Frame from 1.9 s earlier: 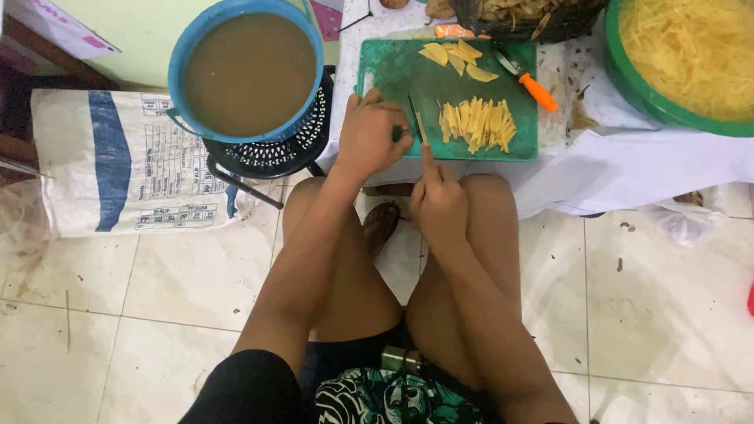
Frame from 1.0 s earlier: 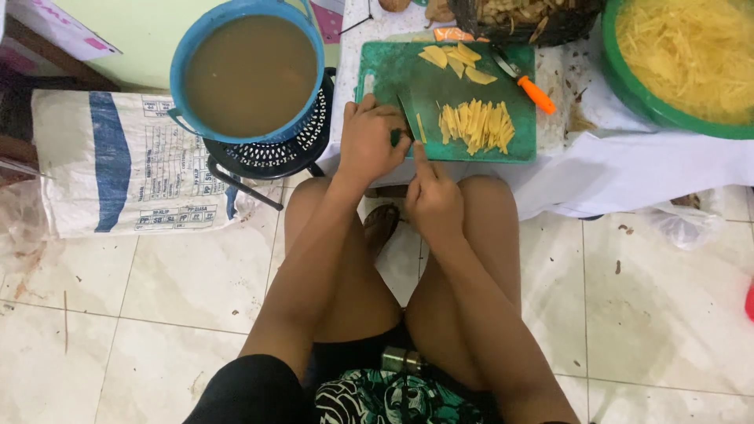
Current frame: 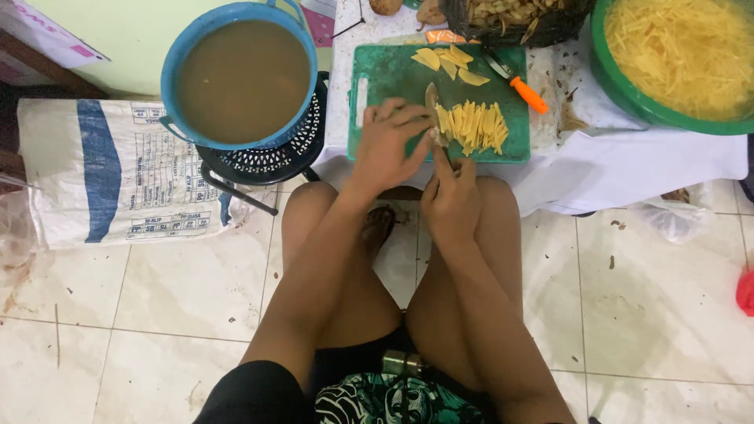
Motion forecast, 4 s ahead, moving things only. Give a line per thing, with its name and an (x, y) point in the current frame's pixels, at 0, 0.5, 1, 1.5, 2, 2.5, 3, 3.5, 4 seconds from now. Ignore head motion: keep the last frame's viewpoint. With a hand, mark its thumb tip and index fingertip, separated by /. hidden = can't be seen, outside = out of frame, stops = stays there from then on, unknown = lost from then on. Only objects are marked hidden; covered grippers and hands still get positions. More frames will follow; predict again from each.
black-handled kitchen knife: (439, 135) (442, 144) (482, 124) (490, 125) (487, 125) (484, 125) (483, 124) (427, 142) (419, 150)
yellow potato slice: (425, 59) (425, 59) (425, 59) hidden hidden hidden (439, 56) (404, 119) (404, 124)
left hand: (431, 130)/(434, 127) (453, 127)/(449, 130) (438, 88)/(445, 68) (457, 51)/(460, 56) (462, 54)/(468, 49) (445, 65)/(455, 57) (433, 59)/(438, 50) (391, 135)/(398, 127) (397, 134)/(401, 131)
right hand: (440, 171)/(435, 142) (440, 176)/(436, 160) (477, 164)/(491, 134) (484, 161)/(504, 134) (482, 161)/(498, 134) (481, 163)/(493, 133) (479, 161)/(492, 131) (439, 169)/(437, 140) (430, 179)/(426, 149)

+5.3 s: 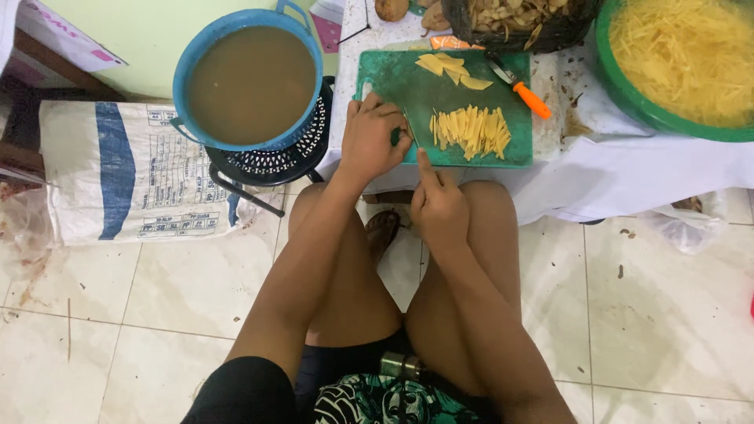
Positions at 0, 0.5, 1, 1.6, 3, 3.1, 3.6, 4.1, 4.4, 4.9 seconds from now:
left hand: (405, 135)/(402, 135) (405, 133)/(404, 134) (404, 135)/(403, 135) (402, 135)/(401, 134) (397, 132)/(395, 132) (396, 134)/(394, 132) (398, 136)/(397, 135) (389, 127)/(393, 128) (389, 129)/(391, 128) (396, 135)/(397, 134)
right hand: (428, 180)/(421, 150) (421, 175)/(416, 142) (425, 183)/(418, 154) (424, 177)/(420, 145) (417, 182)/(414, 154) (418, 182)/(413, 152) (412, 176)/(413, 141) (420, 179)/(413, 149) (419, 179)/(414, 149) (422, 173)/(422, 142)

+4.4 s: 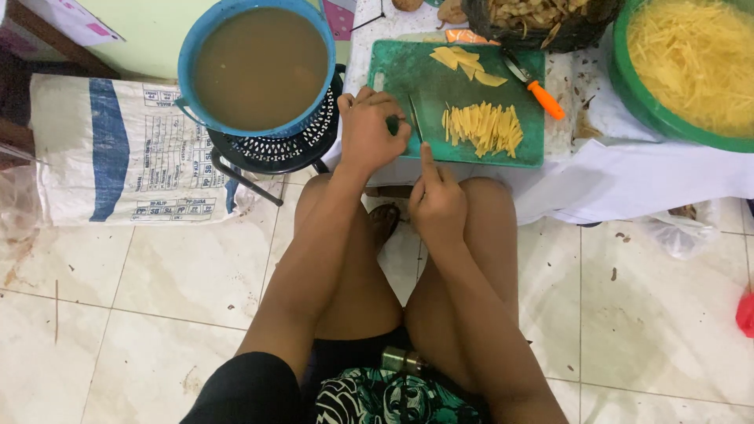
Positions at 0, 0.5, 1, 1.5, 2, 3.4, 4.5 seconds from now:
black-handled kitchen knife: (422, 140) (430, 135) (454, 139) (458, 138) (476, 130) (447, 140) (424, 149)
yellow potato slice: hidden (426, 121) (450, 120) (457, 127) (451, 125) hidden hidden
yellow potato slice: (444, 58) (444, 58) (444, 58) (444, 58) (444, 58) (417, 124) (412, 128)
left hand: (400, 122)/(402, 121) (406, 128)/(407, 128) (418, 128)/(425, 105) (442, 144)/(459, 127) (440, 132)/(461, 86) (411, 129)/(409, 128) (407, 138)/(408, 137)
right hand: (429, 174)/(426, 143) (432, 169)/(434, 137) (456, 169)/(456, 137) (461, 171)/(456, 147) (473, 167)/(483, 132) (455, 166)/(458, 138) (430, 183)/(425, 154)

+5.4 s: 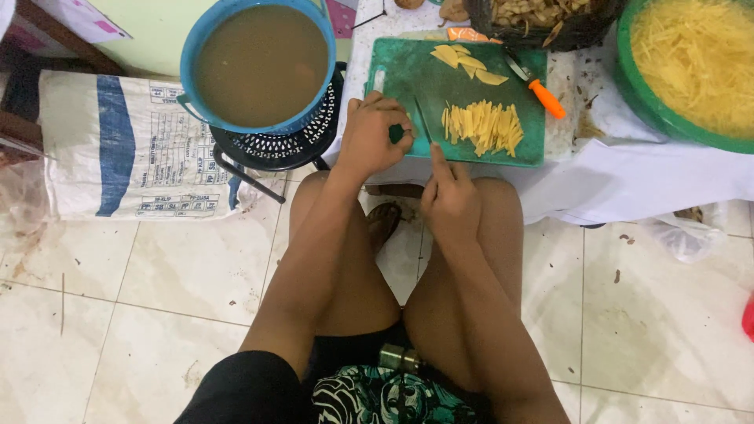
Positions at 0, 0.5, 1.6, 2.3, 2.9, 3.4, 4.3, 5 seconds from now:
black-handled kitchen knife: (430, 140) (422, 145) (421, 144) (421, 143) (419, 141) (410, 147) (490, 127) (483, 129)
yellow potato slice: (413, 127) hidden (417, 126) (420, 122) (448, 118) stops
left hand: (409, 135)/(407, 134) (409, 134)/(407, 133) (407, 136)/(405, 133) (404, 131)/(404, 134) (404, 132)/(407, 130) (380, 113)/(386, 106) (448, 54)/(447, 53) (430, 55)/(433, 51)
right hand: (439, 172)/(434, 143) (431, 178)/(423, 150) (428, 183)/(426, 150) (432, 175)/(424, 146) (428, 176)/(421, 146) (424, 177)/(417, 149) (482, 164)/(500, 135) (478, 166)/(495, 137)

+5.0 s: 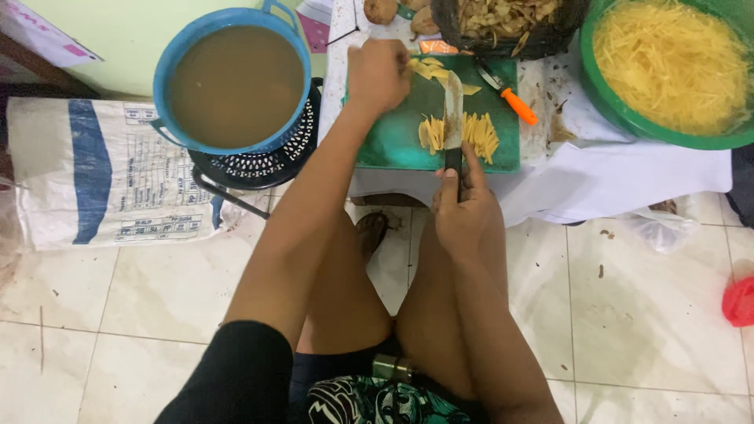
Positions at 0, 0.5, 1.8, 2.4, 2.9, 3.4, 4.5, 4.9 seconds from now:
black-handled kitchen knife: (454, 139) (410, 156) (400, 155) (405, 160) (400, 157) (400, 153) (407, 152) (396, 156)
yellow potato slice: (413, 65) (384, 139) (392, 143) (394, 146) (392, 145) hidden (400, 136) (399, 136)
left hand: (402, 70)/(404, 65) (377, 136)/(375, 135) (387, 149)/(387, 147) stops
right hand: (451, 175)/(465, 146) (418, 184)/(417, 153) (407, 192)/(401, 164) (415, 195)/(407, 167) (407, 191)/(400, 165) (408, 189)/(402, 159) (413, 188)/(408, 159) (403, 190)/(397, 161)

